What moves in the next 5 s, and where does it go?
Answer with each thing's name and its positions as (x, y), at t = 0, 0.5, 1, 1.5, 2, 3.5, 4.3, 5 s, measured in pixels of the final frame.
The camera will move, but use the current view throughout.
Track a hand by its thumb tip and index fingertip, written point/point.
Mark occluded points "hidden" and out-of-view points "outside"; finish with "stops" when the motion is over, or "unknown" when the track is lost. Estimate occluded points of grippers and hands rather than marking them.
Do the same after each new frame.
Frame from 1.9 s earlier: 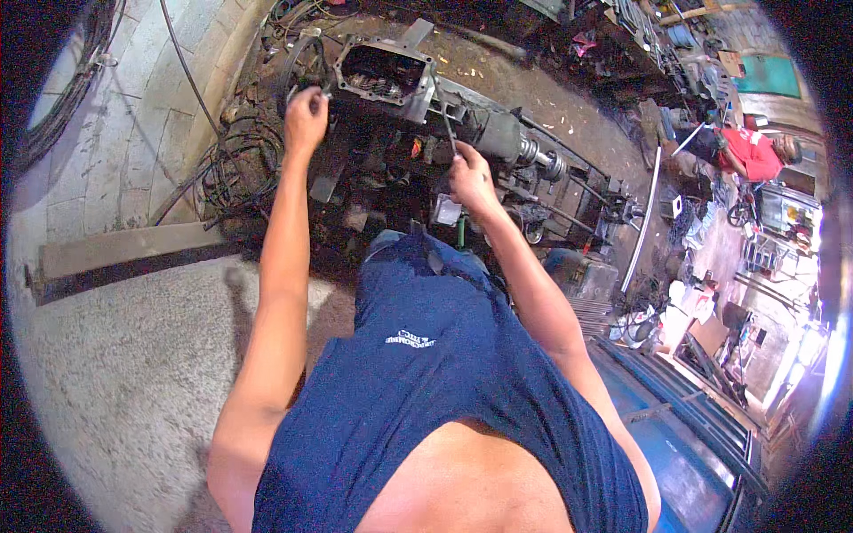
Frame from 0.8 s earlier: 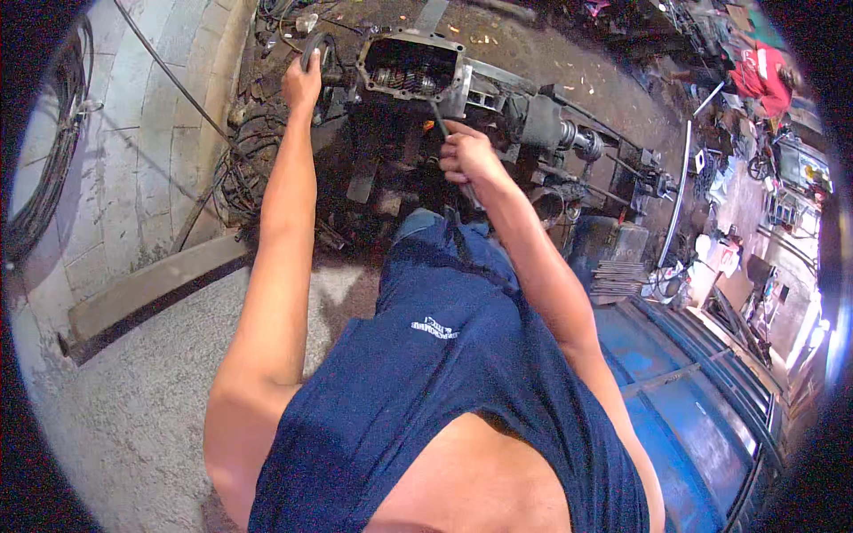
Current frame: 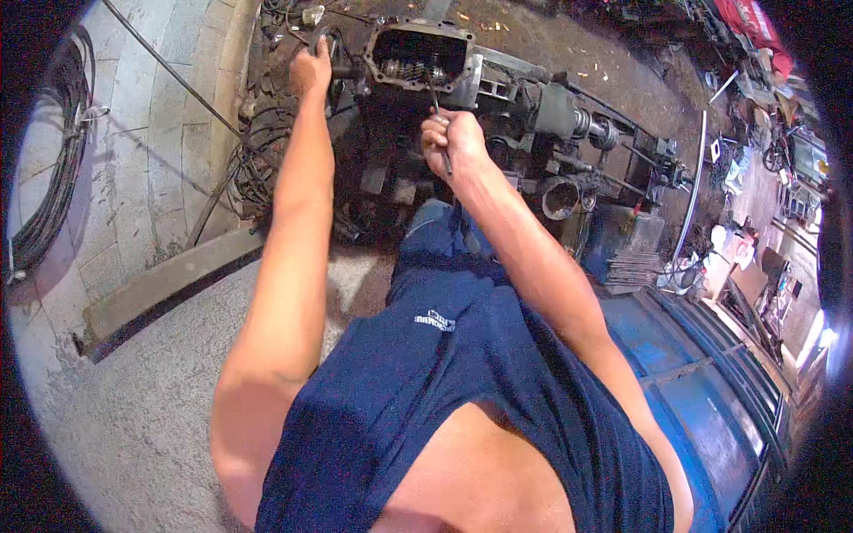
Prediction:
long dark screwdriver: (441, 129) (531, 160) (610, 243) (616, 205) stops
black spoked pulley wheel: (328, 67) (320, 49) (329, 73) stops
left hand: (324, 37)/(310, 52) (343, 60)/(316, 50) (469, 162)/(462, 148) (484, 230)/(474, 231) (500, 206)/(501, 211) (584, 81)/(568, 87) (587, 82)/(571, 88) (591, 84)/(573, 74)
right hand: (440, 116)/(441, 112) (540, 180)/(527, 171) (606, 268)/(603, 266) (615, 203)/(615, 203) (621, 229)/(622, 227) (657, 152)/(653, 147) stops

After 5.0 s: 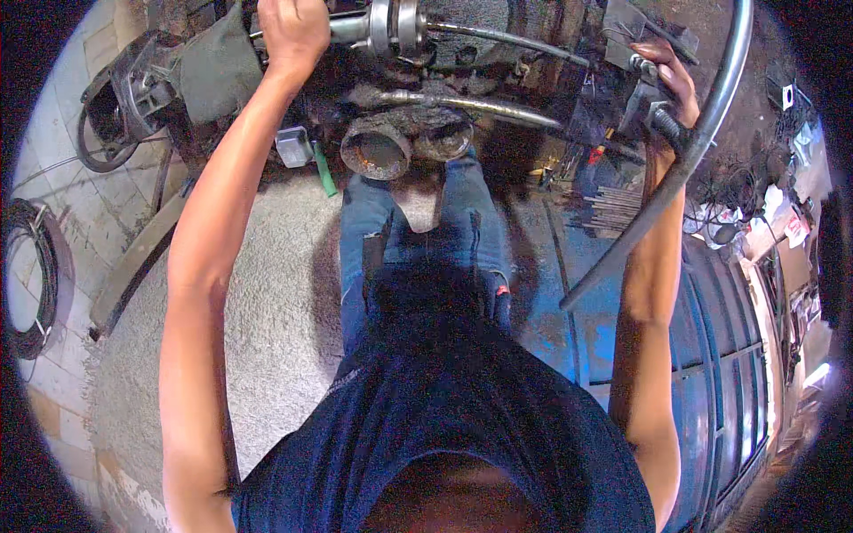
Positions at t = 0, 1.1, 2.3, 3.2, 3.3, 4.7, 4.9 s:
green-handled lever: (324, 169) (324, 169) (325, 150) (319, 140) (319, 140) (324, 152) (325, 149)
wooden-handled brush: hidden hidden hidden hidden hidden (502, 167) (468, 111)
sliding vise with long steel handle bar: (694, 144) (694, 144) (671, 142) (661, 120) stops
steel spindle chuck: (371, 25) (372, 24) (355, 43) stops
left hand: outside outside (338, 155)/(324, 141) (338, 150)/(330, 138) (338, 150)/(330, 138) (346, 167)/(334, 148) (348, 167)/(338, 149)
right hand: (661, 66)/(632, 42) (660, 62)/(630, 40) (637, 151)/(697, 133) (644, 142)/(669, 122) (648, 149)/(666, 134) (505, 201)/(514, 177) (462, 150)/(486, 112)

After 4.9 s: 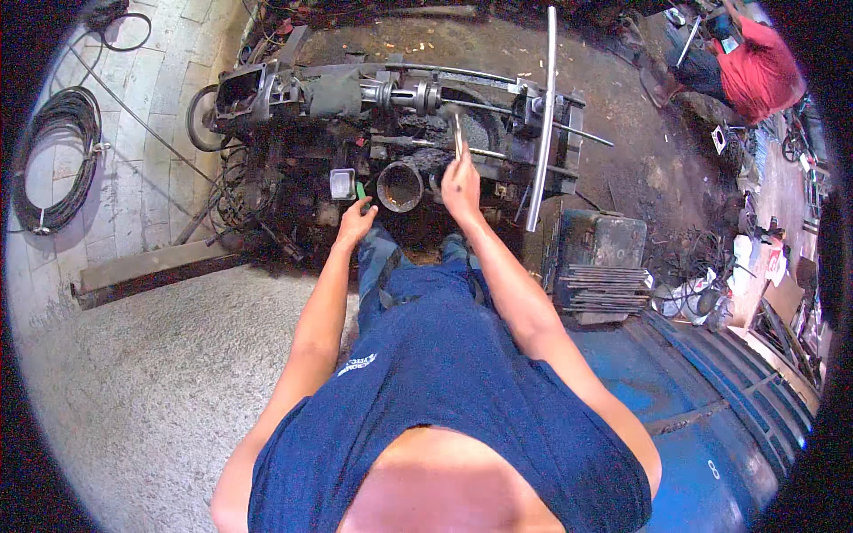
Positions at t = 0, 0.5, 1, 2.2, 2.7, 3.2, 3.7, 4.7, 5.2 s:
wooden-handled brush: (458, 139) (469, 175) (537, 205) hidden hidden hidden hidden hidden hidden
right hand: (456, 161)/(468, 142) (472, 195)/(477, 180) (535, 219)/(532, 214) (529, 83)/(555, 67) (527, 88)/(558, 61) stops

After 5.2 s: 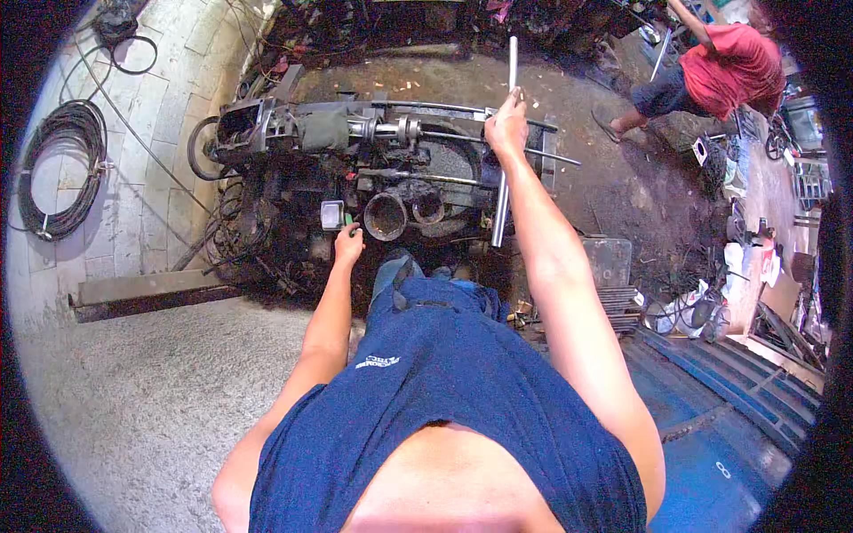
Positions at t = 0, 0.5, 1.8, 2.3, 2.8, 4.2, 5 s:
wooden-handled brush: hidden hidden (524, 196) (489, 184) (438, 170) (526, 209) hidden
right hand: (495, 116)/(522, 89) (492, 116)/(521, 88) (518, 211)/(520, 213) (502, 244)/(500, 241) (433, 190)/(442, 179) (534, 213)/(524, 212) (492, 114)/(517, 97)

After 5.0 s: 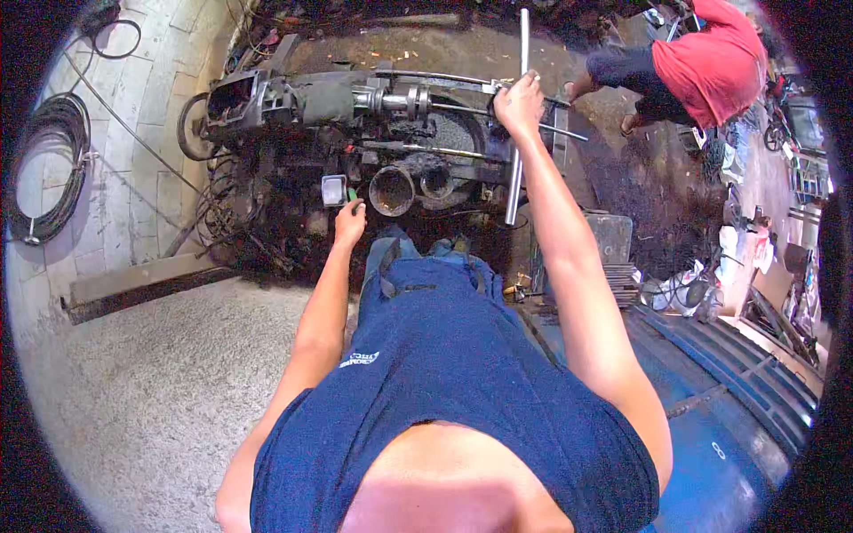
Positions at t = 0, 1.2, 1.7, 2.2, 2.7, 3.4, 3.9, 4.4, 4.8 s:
right hand: (507, 88)/(534, 72) (520, 84)/(532, 85) (512, 81)/(523, 83) stops

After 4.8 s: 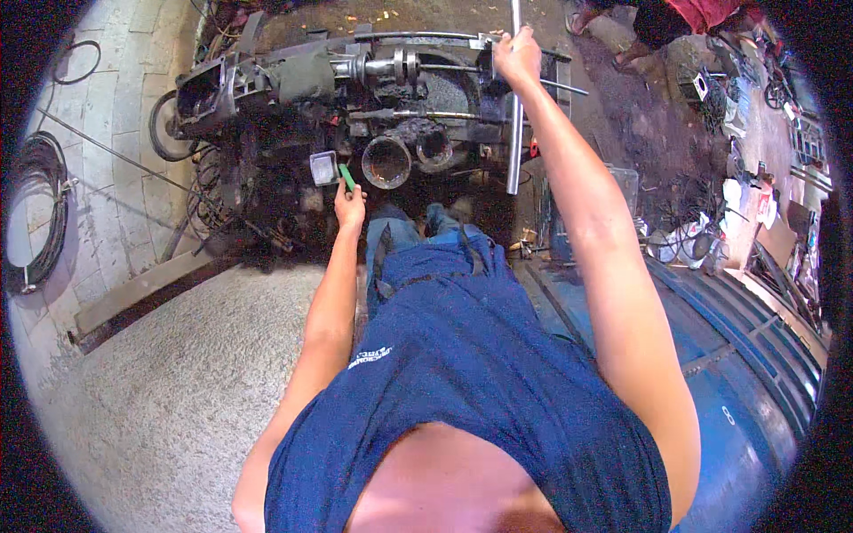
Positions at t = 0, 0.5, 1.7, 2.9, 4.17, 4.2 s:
grey-green cover sheet: (305, 76) (305, 76) (305, 76) (305, 76) (392, 71) (391, 71)
left hand: (357, 186)/(345, 178) (366, 193)/(354, 197) (339, 194)/(332, 187) (302, 143)/(294, 129) (394, 92)/(386, 56) (388, 94)/(384, 56)
right hand: (504, 34)/(518, 39) (525, 32)/(542, 32) (509, 152)/(512, 154) (531, 150)/(535, 151) (526, 91)/(529, 84) (526, 92)/(529, 84)

